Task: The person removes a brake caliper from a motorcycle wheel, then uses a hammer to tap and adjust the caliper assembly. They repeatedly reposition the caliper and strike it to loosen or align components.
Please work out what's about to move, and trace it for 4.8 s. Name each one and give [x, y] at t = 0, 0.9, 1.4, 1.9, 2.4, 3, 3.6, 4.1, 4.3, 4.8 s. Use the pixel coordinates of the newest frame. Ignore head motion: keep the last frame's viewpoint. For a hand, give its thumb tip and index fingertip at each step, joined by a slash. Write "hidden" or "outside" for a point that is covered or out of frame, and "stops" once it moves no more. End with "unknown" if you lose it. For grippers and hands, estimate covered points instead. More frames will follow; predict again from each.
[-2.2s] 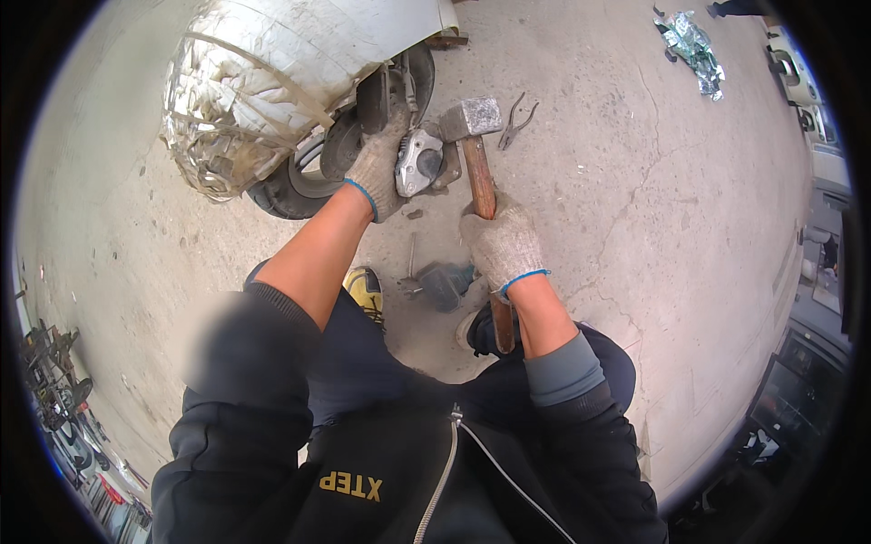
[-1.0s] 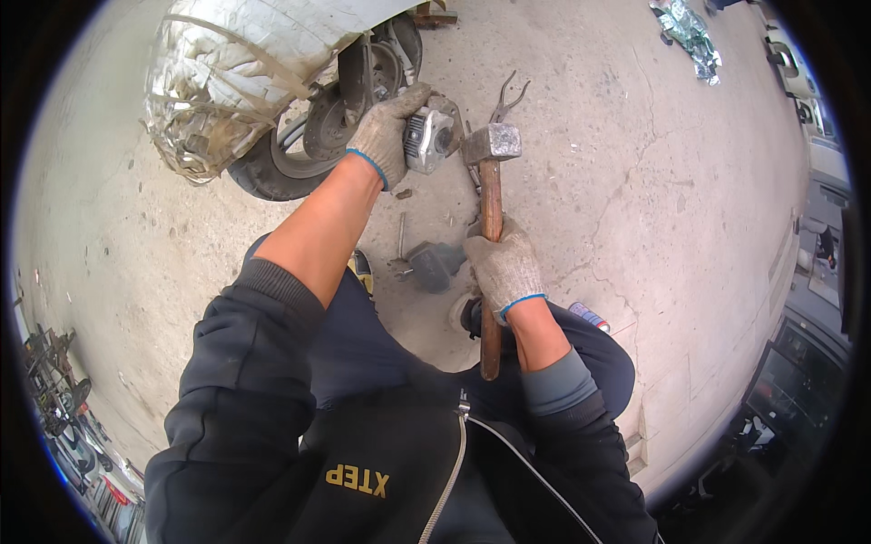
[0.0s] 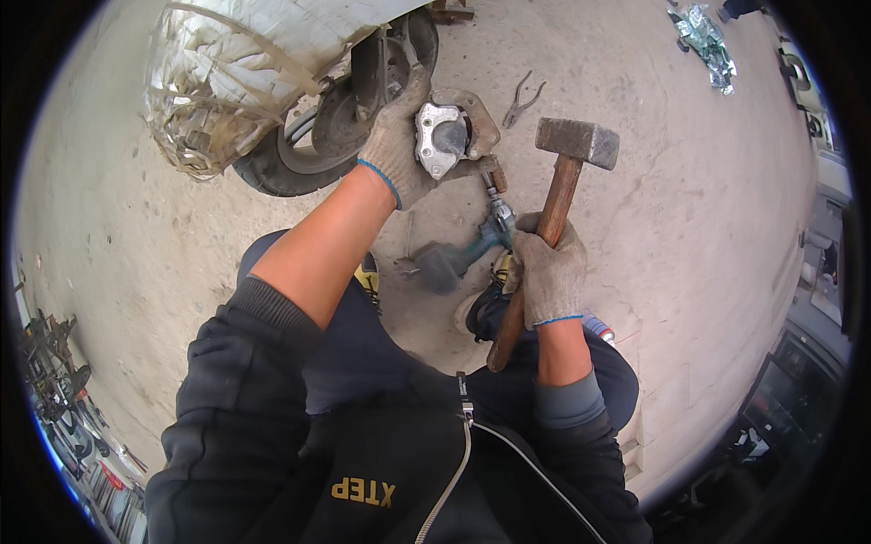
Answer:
silver brake caliper: [449, 139] [420, 139] [441, 132] [454, 127] [461, 131] [455, 137] [437, 138] [419, 139] [405, 137] [423, 132]
wooden-handled hammer: [561, 197] [552, 193] [513, 207] [718, 266] [710, 252] [627, 237] [498, 172] [507, 200] [485, 222] [484, 212]
left hand: [422, 74]/[469, 98] [391, 75]/[456, 103] [420, 74]/[456, 91] [423, 73]/[470, 95] [434, 73]/[468, 95] [435, 81]/[457, 100] [425, 82]/[448, 98] [412, 79]/[438, 110] [383, 82]/[422, 106] [370, 92]/[420, 112]
right hand: [517, 233]/[520, 227] [511, 238]/[516, 227] [486, 255]/[496, 236] [596, 262]/[615, 238] [592, 255]/[604, 231] [537, 230]/[542, 216] [483, 216]/[490, 211] [491, 225]/[503, 214] [475, 234]/[481, 226] [500, 231]/[508, 196]

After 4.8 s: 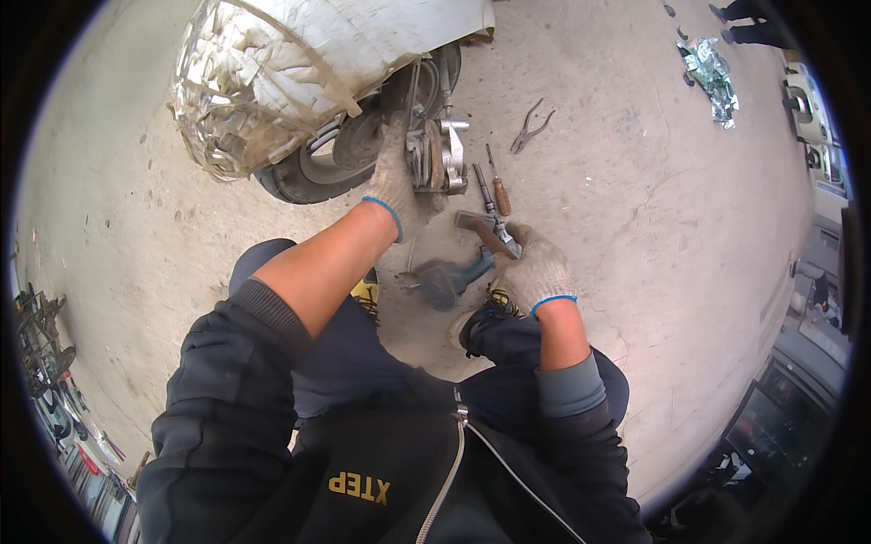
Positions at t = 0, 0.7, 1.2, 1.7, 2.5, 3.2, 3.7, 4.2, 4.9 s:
wooden-handled hammer: [490, 235] [479, 217] [474, 214] stops
left hand: [394, 110]/[439, 135] [414, 111]/[454, 142] [413, 110]/[450, 135] [412, 110]/[449, 133] [413, 110]/[448, 133] [413, 111]/[449, 134] [414, 112]/[449, 134] [414, 111]/[449, 136] [422, 107]/[460, 135]
right hand: [504, 255]/[514, 221] [496, 259]/[511, 184] [489, 268]/[505, 185] [486, 262]/[502, 185] [484, 261]/[503, 184] [489, 261]/[506, 183] stops

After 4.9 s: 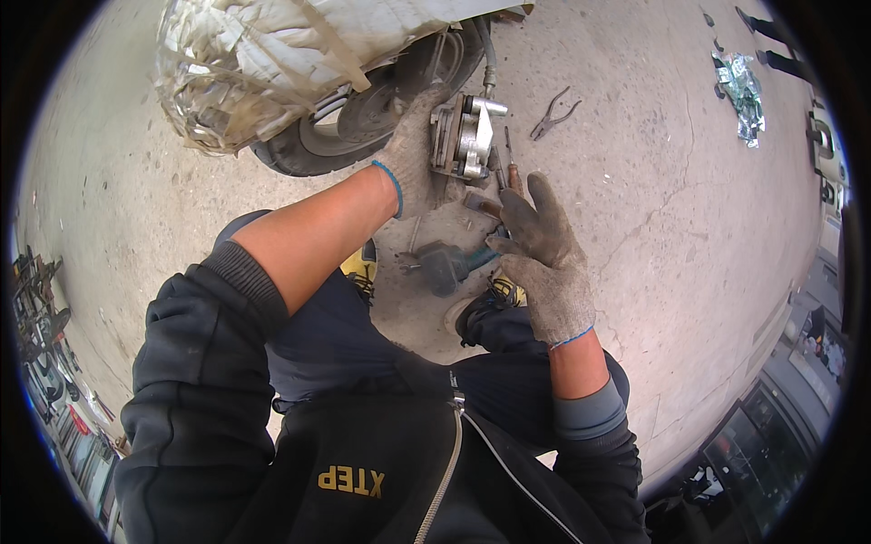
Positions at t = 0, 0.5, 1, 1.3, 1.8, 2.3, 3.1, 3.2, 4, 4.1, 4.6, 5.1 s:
silver brake caliper: [465, 137] [463, 136] [456, 138] [460, 133] [488, 123] [507, 126] [510, 130] [512, 116] [439, 134] [458, 135] [441, 145] [460, 130]
wooden-handled hammer: [486, 205] [518, 208] [523, 214] [515, 198] [526, 204] [590, 204] [582, 234] [519, 213] [601, 237] [575, 227] [482, 201] [610, 258]
left hand: [442, 82]/[481, 117] [436, 83]/[479, 117] [429, 93]/[463, 112] [435, 85]/[466, 103] [481, 93]/[491, 93] [466, 51]/[523, 86] [498, 80]/[518, 94] [494, 80]/[513, 94] [414, 80]/[458, 96] [420, 74]/[475, 93] [421, 71]/[462, 88] [420, 77]/[462, 92]
right hand: [504, 259]/[532, 179] [558, 216]/[591, 171] [536, 266]/[544, 256] [515, 239]/[525, 230] [535, 240]/[539, 234] [569, 230]/[567, 223] [536, 283]/[560, 268] [505, 282]/[530, 268] [529, 308]/[541, 273] [513, 307]/[521, 273] [450, 264]/[453, 255] [528, 280]/[526, 259]

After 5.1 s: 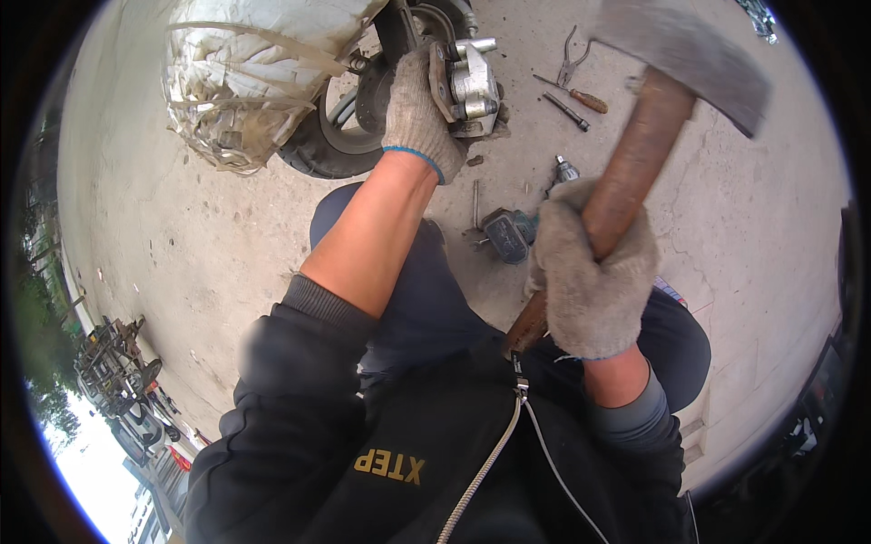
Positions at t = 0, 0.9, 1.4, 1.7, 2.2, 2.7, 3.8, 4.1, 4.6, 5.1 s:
silver brake caliper: [468, 90] [474, 95] [486, 93] [484, 93] [485, 92] [485, 91] [462, 108] [471, 107] [472, 101] [467, 91]
wooden-handled hammer: [637, 156] [583, 152] [606, 154] [600, 156] [602, 159] [605, 162] [557, 188] [557, 188] [557, 188] hidden
wooden-handled screwdriver: [576, 94] [576, 94] hidden hidden hidden hidden [569, 86] [596, 81] [618, 42] [586, 55]
left hand: [411, 55]/[456, 56] [434, 57]/[465, 60] [447, 57]/[473, 58] [439, 58]/[473, 59] [438, 57]/[476, 56] [431, 53]/[475, 53] [406, 55]/[474, 68] [415, 60]/[473, 67] [427, 59]/[465, 59] [431, 52]/[471, 59]
right hand: [553, 200]/[549, 181] [543, 237]/[550, 221] [563, 220]/[567, 212] [559, 222]/[564, 218] [558, 223]/[566, 222] [563, 218]/[568, 222] [582, 115]/[582, 96] [598, 106]/[599, 102] [574, 175]/[558, 110] [529, 185]/[532, 100]

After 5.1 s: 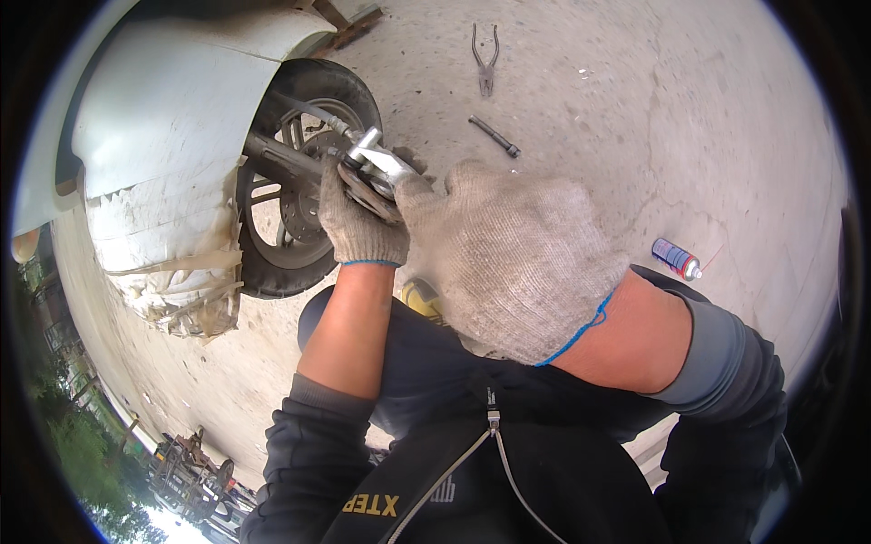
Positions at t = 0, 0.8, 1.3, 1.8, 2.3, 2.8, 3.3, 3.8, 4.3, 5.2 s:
silver brake caliper: [377, 174] [377, 171] [377, 171] [379, 170] [379, 171] [379, 168] [382, 167] [379, 165] [387, 174] [332, 162]
wooden-handled screwdriver: [385, 189] [404, 208] [407, 217] [404, 223] [409, 222] hidden hidden hidden [456, 268] [452, 273]
left hand: [324, 156]/[368, 137] [323, 155]/[366, 134] [323, 155]/[367, 131] [320, 154]/[367, 132] [322, 153]/[363, 132] [324, 145]/[370, 129] [326, 146]/[370, 126] [329, 144]/[369, 125] [307, 142]/[379, 124] [271, 141]/[306, 114]
right hand: [449, 272]/[417, 186] [432, 250]/[425, 225] [418, 255]/[401, 210] [418, 241]/[410, 204] [424, 239]/[427, 230] [421, 265]/[426, 243] [431, 272]/[426, 209] [429, 255]/[429, 222] [493, 303]/[474, 241] [499, 290]/[465, 237]

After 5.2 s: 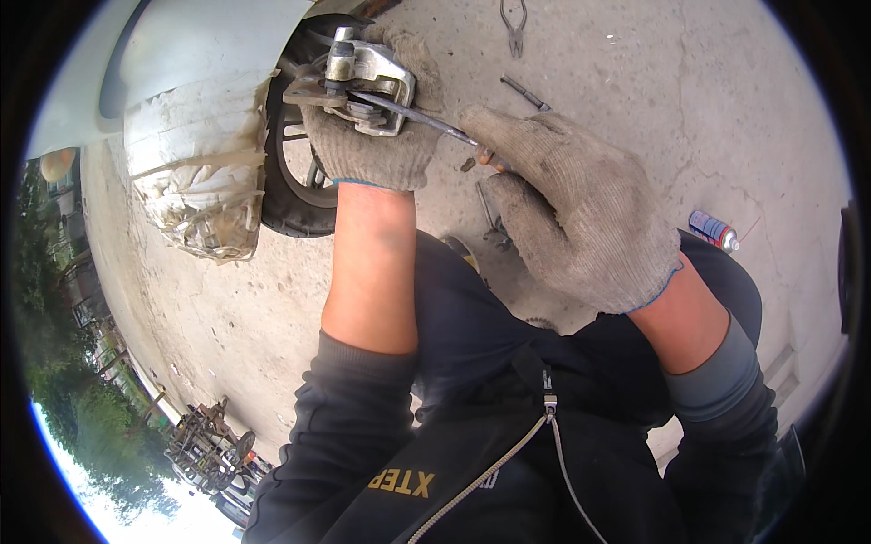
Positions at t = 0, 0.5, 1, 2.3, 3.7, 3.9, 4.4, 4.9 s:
silver brake caliper: [359, 84] [372, 81] [381, 99] [419, 73] [389, 60] [400, 58] [439, 75] [426, 65]
wooden-handled hammer: hidden [558, 214] [558, 214] [558, 214] [545, 185] [547, 191] [640, 65] [499, 102]
wooden-handled screwdriver: [463, 139] [567, 72] [614, 80] [590, 193] [590, 193] [590, 193] [590, 193] hidden
small stool with sprocket base: hidden hidden hidden [531, 341] [563, 288] stops
left hand: [303, 68]/[336, 38] [304, 64]/[345, 33] [310, 68]/[351, 51] [367, 71]/[416, 50] [339, 64]/[387, 28] [329, 58]/[387, 27] [389, 63]/[433, 29] [393, 70]/[425, 42]
right hand: [519, 184]/[480, 120] [598, 106]/[578, 59] [623, 114]/[623, 77] [534, 369]/[529, 370] [560, 205]/[570, 186] [551, 212]/[560, 205] [619, 133]/[618, 95] [542, 164]/[517, 96]

